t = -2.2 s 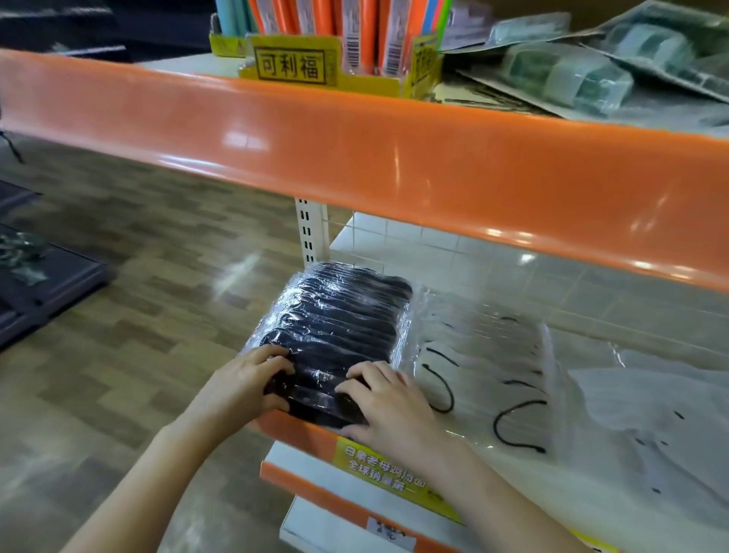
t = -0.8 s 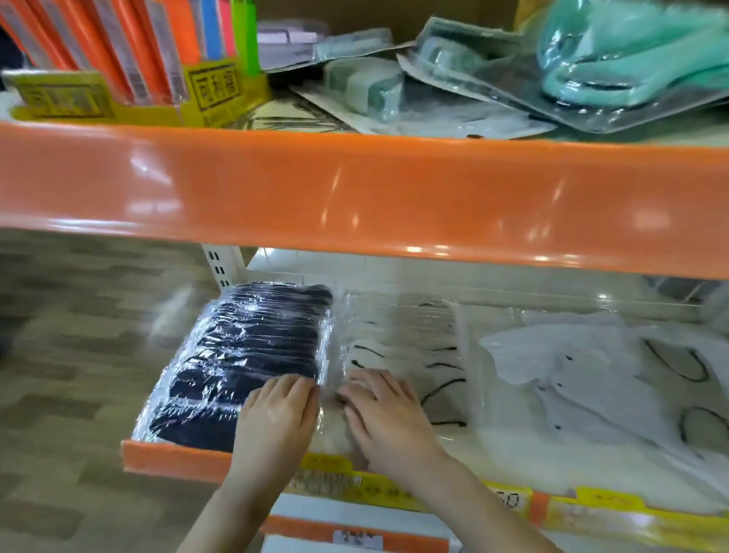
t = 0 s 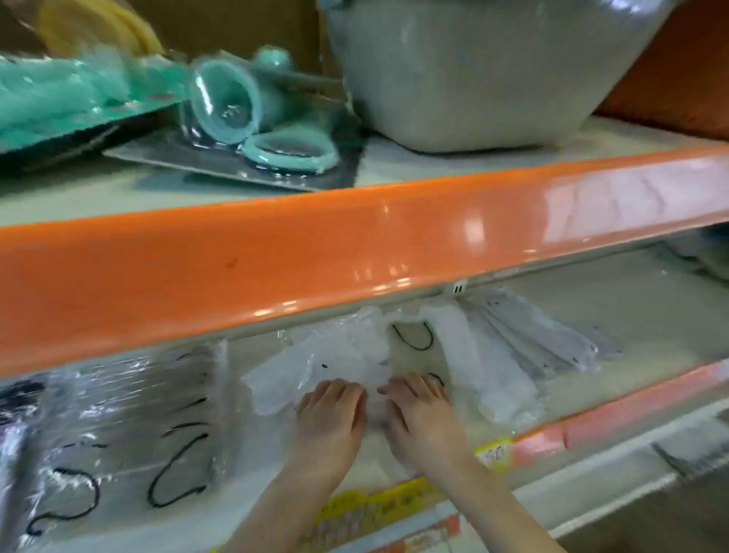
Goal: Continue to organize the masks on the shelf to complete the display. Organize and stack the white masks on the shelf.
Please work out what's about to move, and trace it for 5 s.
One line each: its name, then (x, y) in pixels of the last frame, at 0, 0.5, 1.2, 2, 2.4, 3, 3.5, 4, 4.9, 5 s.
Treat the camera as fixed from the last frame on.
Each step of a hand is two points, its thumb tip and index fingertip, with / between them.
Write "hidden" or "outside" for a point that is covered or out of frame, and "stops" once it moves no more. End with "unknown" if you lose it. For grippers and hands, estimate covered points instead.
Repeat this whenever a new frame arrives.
bunch of wrapped white pleated masks: (535, 331) (535, 331) (510, 330) (508, 332) (518, 329) (512, 331) (525, 339) stops
wrapped grey pleated mask with black loops: (417, 359) (417, 359) (417, 359) (417, 359) (417, 359) (417, 359) (417, 359) (417, 359) (428, 368) (436, 364)
wrapped white fish-shaped mask: hidden hidden hidden (306, 463) (306, 463) (306, 463) (306, 463) (343, 455) (372, 421) (372, 416)
left hand: (360, 407)/(360, 409) (463, 381)/(464, 373) (512, 351)/(497, 351) (498, 352)/(476, 341) (490, 348)/(476, 347) (485, 355)/(486, 340) (406, 373)/(406, 355) (349, 445)/(324, 429) (371, 415)/(382, 386) (367, 410)/(379, 385)
right hand: (390, 404)/(381, 396) (498, 387)/(485, 362) (510, 341)/(537, 315) (519, 375)/(541, 359) (510, 347)/(533, 326) (505, 350)/(518, 329) (440, 352)/(443, 333) (348, 454)/(351, 396) (417, 385)/(432, 344) (425, 382)/(441, 343)

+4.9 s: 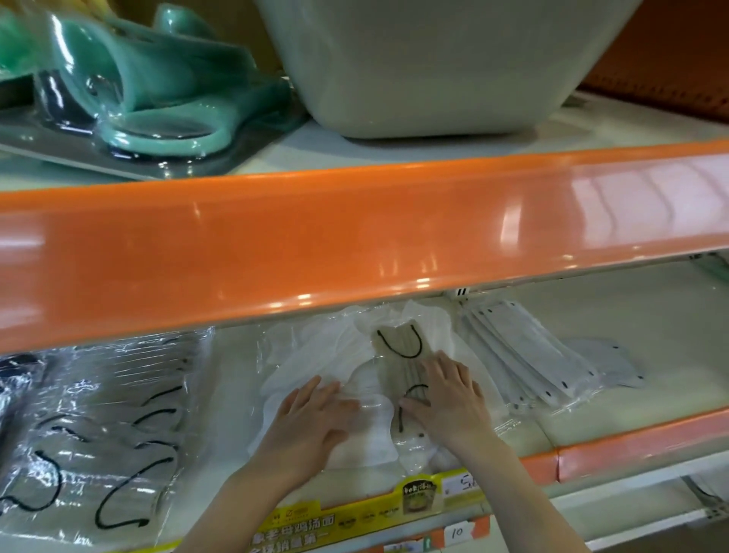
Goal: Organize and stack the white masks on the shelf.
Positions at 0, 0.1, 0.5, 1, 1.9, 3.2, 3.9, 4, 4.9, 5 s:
bunch of wrapped white pleated masks: (530, 353) (530, 353) (530, 353) (530, 353) (523, 345) (518, 341) (512, 347) (507, 347) (468, 340) (462, 341)
single wrapped white mask: (604, 363) (604, 363) (604, 363) (604, 363) (604, 363) (604, 363) (604, 363) (604, 363) (546, 366) (535, 368)
wrapped grey pleated mask with black loops: (407, 379) (416, 375) (419, 371) (435, 365) (443, 400) (443, 400) (443, 400) (443, 400) hidden hidden
wrapped white fish-shaped mask: (336, 431) (337, 425) (335, 410) (351, 401) (391, 424) stops
left hand: (345, 420)/(362, 391) (343, 416)/(359, 389) (336, 391)/(345, 369) (348, 399)/(375, 361) (481, 367)/(493, 351) (485, 359)/(469, 354) (502, 338)/(487, 346) (508, 337)/(484, 348) (476, 347)/(464, 332) (471, 348)/(459, 331)
right hand: (399, 394)/(423, 351) (409, 391)/(432, 350) (427, 384)/(431, 347) (430, 358)/(419, 357) (510, 366)/(506, 340) (529, 372)/(542, 356) (527, 372)/(531, 371) (526, 376)/(527, 367) (519, 401)/(533, 359) (516, 405)/(528, 358)

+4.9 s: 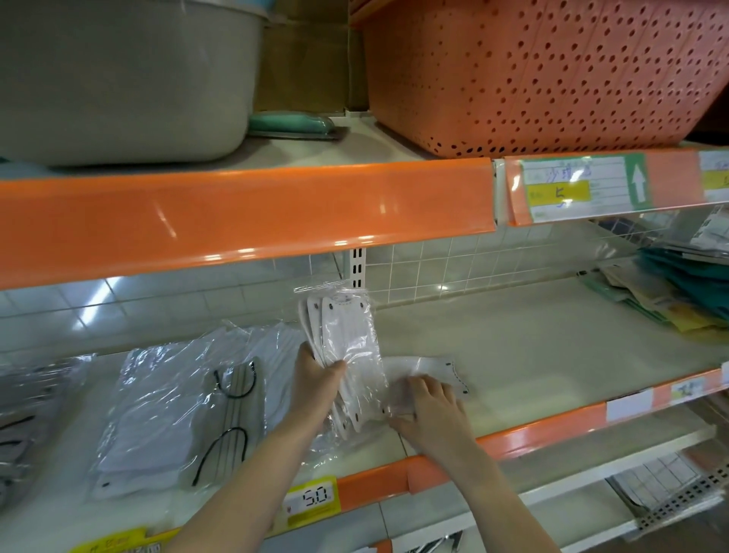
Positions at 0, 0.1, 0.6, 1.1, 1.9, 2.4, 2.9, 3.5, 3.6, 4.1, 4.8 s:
black mask in clear wrapper: hidden hidden hidden (269, 356) (259, 347) (259, 347) (264, 346) (254, 345) (252, 347) (108, 373) outside
bunch of wrapped white pleated masks: (344, 356) (337, 358) (277, 325) (286, 366) hidden hidden hidden hidden hidden hidden hidden
single wrapped white mask: (421, 379) (411, 381) (340, 340) (315, 391) hidden hidden hidden hidden hidden hidden hidden
left hand: (342, 362)/(332, 347) (336, 362)/(327, 346) (272, 321)/(261, 295) (266, 422)/(287, 393) (248, 443)/(262, 424) (229, 411)/(239, 403) (206, 404)/(218, 385) (189, 425)/(223, 403) (181, 431)/(215, 415) (62, 355)/(117, 368) outside
right hand: (383, 413)/(405, 372) (379, 417)/(401, 371) (370, 374)/(355, 363) (345, 348)/(325, 361) (309, 378)/(304, 355) (269, 392)/(251, 350) (248, 383)/(244, 374) (208, 385)/(245, 357) (215, 381)/(240, 362) (143, 386)/(131, 375) outside

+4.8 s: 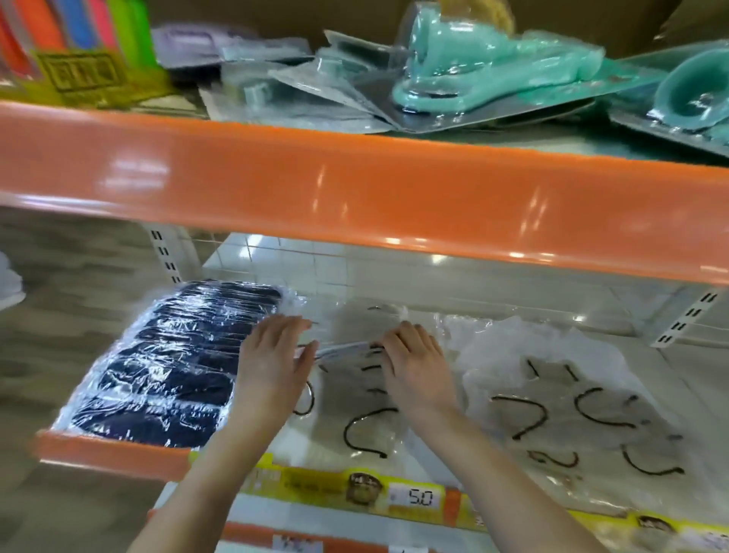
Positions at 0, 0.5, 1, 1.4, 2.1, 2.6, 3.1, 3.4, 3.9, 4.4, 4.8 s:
black mask in clear wrapper: (342, 349) (219, 361) (184, 392) (199, 382) (183, 413) (152, 422) stops
left hand: (312, 340)/(305, 328) (177, 369)/(191, 358) (157, 437)/(162, 387) (169, 431)/(177, 377) (160, 418)/(155, 412) (294, 410)/(301, 386) (350, 458)/(361, 383) (362, 430)/(349, 396) (362, 404)/(360, 379) (469, 424)/(471, 401) (533, 484)/(525, 432)
right hand: (392, 352)/(380, 344) (260, 382)/(237, 360) (174, 429)/(185, 362) (202, 434)/(214, 379) (174, 451)/(186, 438) (304, 404)/(303, 378) (359, 447)/(369, 374) (370, 436)/(381, 390) (382, 430)/(382, 403) (488, 420)/(472, 395) (527, 473)/(530, 433)

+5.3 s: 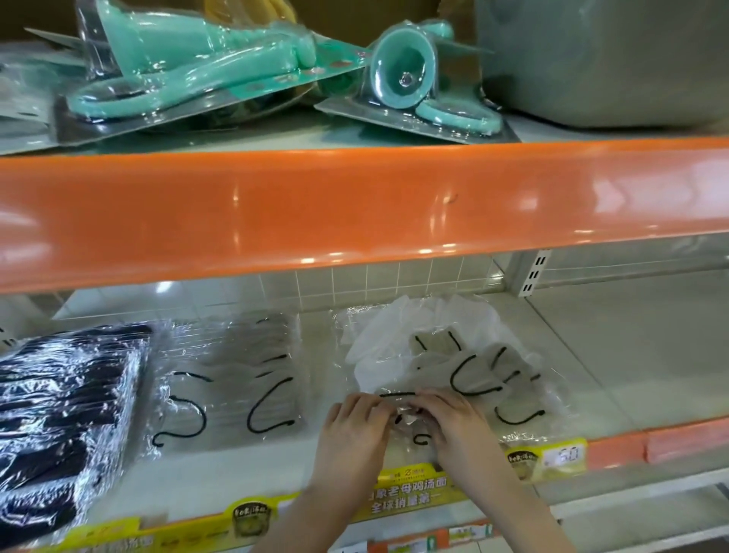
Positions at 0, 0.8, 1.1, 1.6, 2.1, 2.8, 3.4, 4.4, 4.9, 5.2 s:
wrapped grey mask with black loops: (433, 396) (288, 397) (244, 426) (227, 429) (236, 416) (224, 418) (224, 418) (224, 418) (224, 418) hidden
wrapped grey mask with black loops: hidden (478, 413) (478, 413) (478, 413) (478, 413) (478, 413) (477, 409) (439, 390) (331, 398) (249, 420)
left hand: (387, 425)/(389, 418) (279, 417)/(297, 404) (233, 448)/(237, 434) (237, 463)/(227, 429) (252, 438)/(234, 417) (400, 424)/(396, 411) (479, 442)/(426, 426) (405, 426)/(416, 404) (282, 401)/(299, 384) (202, 426)/(220, 420)
right hand: (428, 427)/(409, 406) (330, 415)/(316, 400) (273, 473)/(263, 422) (235, 456)/(253, 409) (269, 435)/(268, 397) (415, 393)/(408, 386) (476, 401)/(479, 384) (462, 395)/(448, 392) (377, 397)/(354, 388) (304, 431)/(272, 410)

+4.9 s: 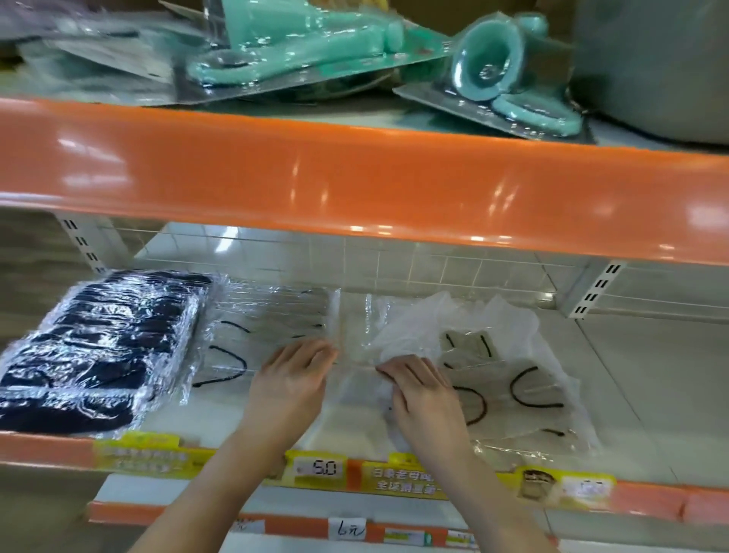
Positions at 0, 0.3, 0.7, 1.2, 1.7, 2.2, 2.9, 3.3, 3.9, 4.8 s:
wrapped grey mask with black loops: (359, 374) (282, 377) (257, 394) (254, 389) (261, 382) (261, 382) (261, 382) (261, 382) (261, 382) hidden
wrapped grey mask with black loops: (499, 397) (499, 397) (499, 397) (499, 397) (499, 397) (499, 397) (503, 396) (502, 394) (469, 372) (264, 391)
left hand: (314, 366)/(331, 355) (242, 372)/(257, 371) (228, 402)/(235, 391) (254, 390)/(239, 392) (288, 397)/(291, 386) (455, 411)/(458, 402) (499, 412)/(482, 404) (489, 391)/(483, 401) (424, 380)/(430, 377) (241, 384)/(249, 378)
right hand: (402, 383)/(382, 370) (328, 400)/(303, 373) (298, 416)/(279, 394) (272, 405)/(280, 398) (323, 405)/(317, 396) (476, 413)/(464, 385) (514, 405)/(503, 394) (520, 399)/(511, 393) (509, 377)/(497, 371) (301, 411)/(285, 405)

